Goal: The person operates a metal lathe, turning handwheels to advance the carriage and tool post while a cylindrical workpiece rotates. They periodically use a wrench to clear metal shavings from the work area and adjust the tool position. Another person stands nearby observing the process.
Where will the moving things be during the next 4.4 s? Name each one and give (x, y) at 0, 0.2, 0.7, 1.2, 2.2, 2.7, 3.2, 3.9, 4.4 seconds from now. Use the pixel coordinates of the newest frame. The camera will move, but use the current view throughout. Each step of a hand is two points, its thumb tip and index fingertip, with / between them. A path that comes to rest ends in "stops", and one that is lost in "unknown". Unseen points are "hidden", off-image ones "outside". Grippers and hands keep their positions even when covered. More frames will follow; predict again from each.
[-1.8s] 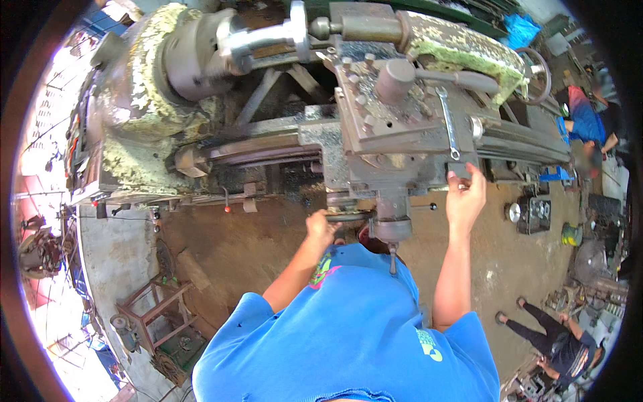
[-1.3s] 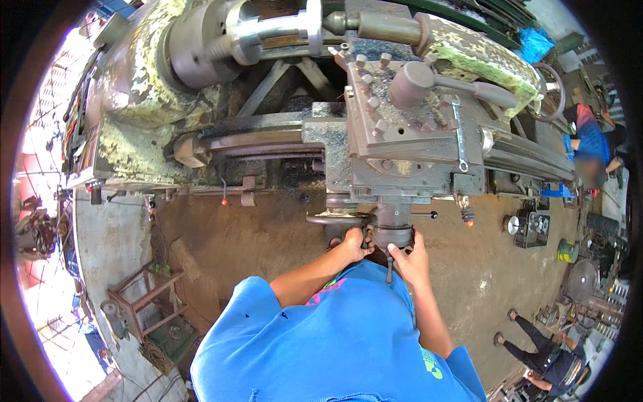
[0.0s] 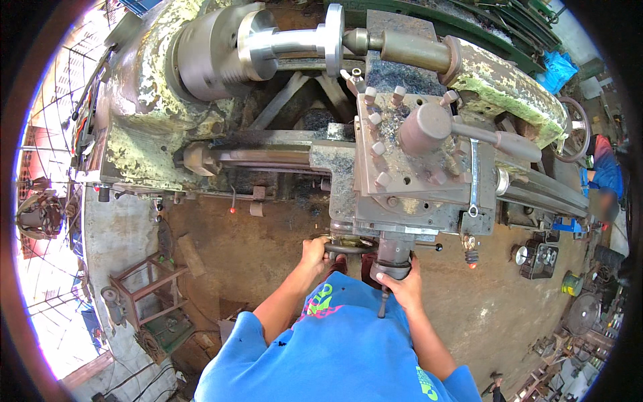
lever with black ball knob: (436, 246) (436, 246) (436, 246) (436, 246) (436, 246) (436, 246) (429, 247) (427, 243) (422, 239)
left hand: (326, 236)/(327, 241) (321, 235)/(322, 241) (319, 237)/(320, 241) (318, 237)/(319, 242) (319, 235)/(318, 241) (328, 237)/(326, 245) (323, 236)/(324, 241) (330, 233)/(301, 233) (328, 239)/(303, 230)
right hand: (380, 275)/(403, 253) (380, 276)/(404, 252) (380, 275)/(404, 251) (380, 276)/(402, 251) (400, 280)/(390, 256) (425, 252)/(419, 249) (437, 240)/(429, 242) (432, 236)/(426, 244) (422, 234)/(417, 237)

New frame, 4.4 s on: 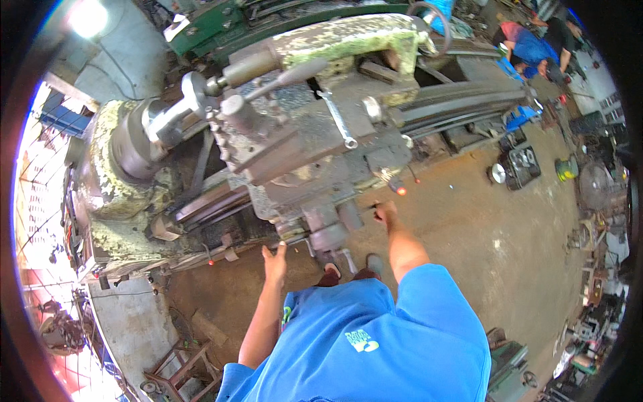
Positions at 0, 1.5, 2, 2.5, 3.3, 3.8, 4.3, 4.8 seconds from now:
left hand: (283, 243)/(265, 248) (295, 365)/(299, 367) (237, 346)/(241, 347) (149, 299)/(153, 296) (129, 251)/(136, 247) (171, 307)/(175, 310) (258, 315)/(252, 309) (333, 312)/(330, 303)
right hand: (375, 203)/(373, 208) (393, 263)/(395, 268) (261, 272)/(264, 271) (211, 274)/(216, 274) (248, 375)/(248, 379) (211, 342)/(217, 335) (304, 373)/(311, 371) (347, 369)/(343, 369)

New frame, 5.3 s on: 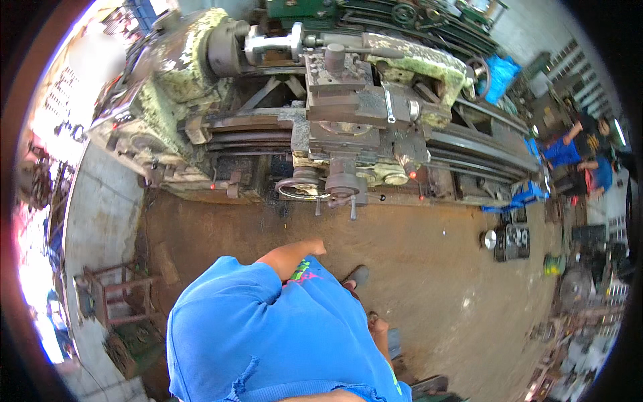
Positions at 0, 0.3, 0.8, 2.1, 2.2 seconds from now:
left hand: (325, 257)/(317, 253) (328, 257)/(319, 257) (284, 284)/(282, 287) (325, 300)/(321, 304) (323, 300)/(320, 303)
right hand: (375, 315)/(371, 316) (429, 224)/(429, 227) (403, 144)/(409, 141) (393, 149)/(396, 150) (393, 149)/(396, 149)

